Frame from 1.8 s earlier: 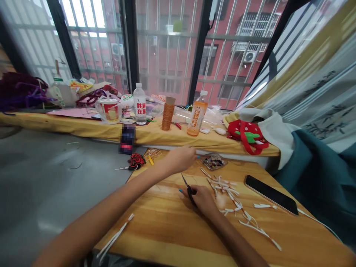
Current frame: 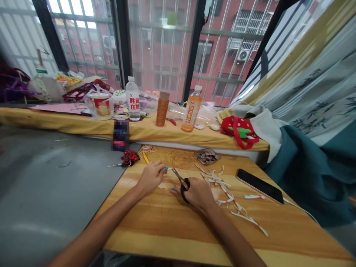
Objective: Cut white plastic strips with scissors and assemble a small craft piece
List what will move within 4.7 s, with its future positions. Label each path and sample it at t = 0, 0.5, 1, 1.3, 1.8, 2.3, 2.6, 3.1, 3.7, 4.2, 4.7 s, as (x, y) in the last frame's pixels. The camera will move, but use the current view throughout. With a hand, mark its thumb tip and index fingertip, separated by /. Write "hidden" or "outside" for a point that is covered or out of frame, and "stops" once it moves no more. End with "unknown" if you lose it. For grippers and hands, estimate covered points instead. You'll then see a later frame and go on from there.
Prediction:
black-handled scissors: (183, 183) (183, 184) (182, 184) (185, 186) (184, 185) (185, 184) (190, 179) (174, 190) stops
white plastic strip: (170, 169) (169, 168) (170, 170) (169, 165) (170, 166) (171, 168) (167, 160) (177, 166) (182, 173) (179, 176) (179, 177)
left hand: (164, 168)/(165, 174) (162, 168)/(164, 172) (162, 170)/(165, 173) (159, 166)/(164, 165) (160, 168)/(165, 166) (164, 170)/(167, 168) (162, 164)/(164, 160) (171, 169)/(175, 167) (177, 179)/(180, 178) (175, 176)/(179, 174) (177, 179)/(179, 177)
right hand: (176, 186)/(186, 188) (176, 186)/(186, 190) (177, 185)/(184, 189) (177, 185)/(186, 196) (177, 185)/(184, 196) (177, 182)/(185, 195) (185, 182)/(189, 171) (186, 174)/(182, 171) (185, 175)/(182, 175) (183, 177)/(180, 180) (181, 180)/(178, 183)

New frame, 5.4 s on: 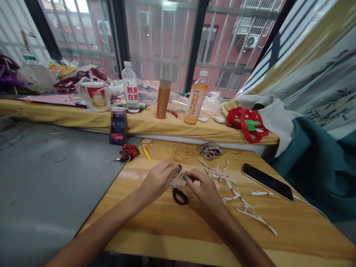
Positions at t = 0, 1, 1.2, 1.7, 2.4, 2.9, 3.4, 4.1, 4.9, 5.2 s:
left hand: (176, 171)/(180, 169) (179, 174)/(181, 174) (178, 174)/(181, 174) (180, 175)/(182, 175) (179, 172)/(179, 166) (177, 170)/(178, 166) (179, 170)/(179, 168) (178, 172)/(180, 171) (177, 175)/(181, 176) (177, 174)/(179, 175)

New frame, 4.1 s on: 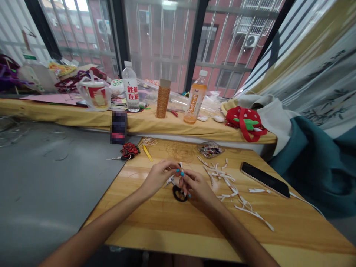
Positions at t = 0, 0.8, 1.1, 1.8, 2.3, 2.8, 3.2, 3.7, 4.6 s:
white plastic strip: (182, 177) (181, 179) (181, 178) (182, 175) (182, 174) (179, 171) (180, 171) (187, 168) (174, 162)
left hand: (178, 170)/(180, 169) (177, 173)/(181, 174) (177, 172)/(179, 173) (176, 174)/(178, 174) (178, 172)/(178, 164) (176, 166)/(177, 164) (156, 149)/(157, 146) (151, 148)/(154, 144) (162, 157)/(169, 153)
right hand: (180, 174)/(177, 177) (180, 175)/(178, 181) (179, 175)/(179, 182) (183, 172)/(180, 173) (183, 174)/(179, 173) (183, 174)/(179, 174) (183, 172)/(179, 173) (187, 170)/(182, 165) (175, 166)/(171, 167)

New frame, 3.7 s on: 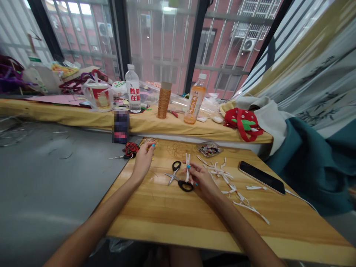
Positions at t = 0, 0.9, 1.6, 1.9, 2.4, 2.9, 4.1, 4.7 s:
white plastic strip: (188, 166) (175, 161) (174, 165) (180, 162) (173, 166) (176, 162) (177, 165) (178, 171)
left hand: (153, 147)/(156, 143) (163, 156)/(170, 152) (171, 163)/(175, 166) (155, 166)/(159, 164) (158, 153)/(160, 154) (171, 161)/(172, 162) (172, 161)/(175, 160) (172, 164)/(176, 167)
right hand: (188, 167)/(183, 163) (176, 163)/(173, 165) (174, 168)/(174, 177) (179, 164)/(177, 167) (174, 168)/(170, 172) (177, 167)/(174, 159) (178, 164)/(178, 171) (176, 166)/(176, 174)

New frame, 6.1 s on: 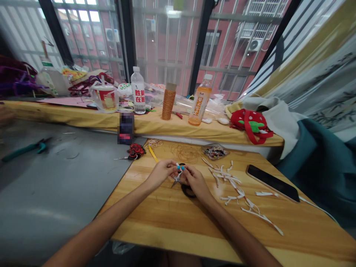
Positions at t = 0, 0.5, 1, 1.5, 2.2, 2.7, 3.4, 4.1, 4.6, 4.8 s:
white plastic strip: (180, 170) (177, 174) (183, 167) (181, 172) (180, 173) (179, 175) (181, 172) (183, 175) (184, 161) (177, 169)
left hand: (181, 168)/(179, 168) (173, 169)/(174, 172) (180, 172)/(183, 174) (178, 174)/(176, 174) (176, 171)/(179, 175) (176, 174)/(177, 174) (178, 171)/(182, 168) (178, 176)/(180, 180) (179, 167)/(179, 171) (173, 169)/(174, 174)
right hand: (182, 169)/(180, 173) (182, 174)/(179, 179) (187, 167)/(183, 173) (184, 172)/(181, 180) (185, 178)/(179, 179) (185, 176)/(182, 176) (185, 167)/(181, 172) (184, 172)/(183, 178) (186, 172)/(183, 176) (181, 181)/(179, 181)

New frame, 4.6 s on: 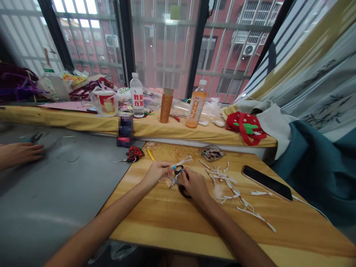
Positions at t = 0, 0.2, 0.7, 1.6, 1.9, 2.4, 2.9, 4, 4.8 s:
white plastic strip: (181, 162) (174, 170) (181, 163) (179, 162) (176, 174) (182, 161) (181, 163) (190, 180) (179, 174)
left hand: (176, 168)/(176, 172) (170, 170)/(172, 176) (174, 166)/(176, 170) (173, 166)/(175, 171) (174, 176)/(173, 179) (174, 166)/(178, 169) (174, 172)/(176, 177) (177, 175)/(182, 175) (176, 174)/(179, 176)
right hand: (183, 173)/(180, 177) (178, 182)/(176, 182) (182, 172)/(179, 177) (178, 179)/(174, 178) (179, 175)/(179, 178) (183, 168)/(179, 175) (178, 179)/(179, 181) (181, 179)/(185, 183) (181, 176)/(175, 179)

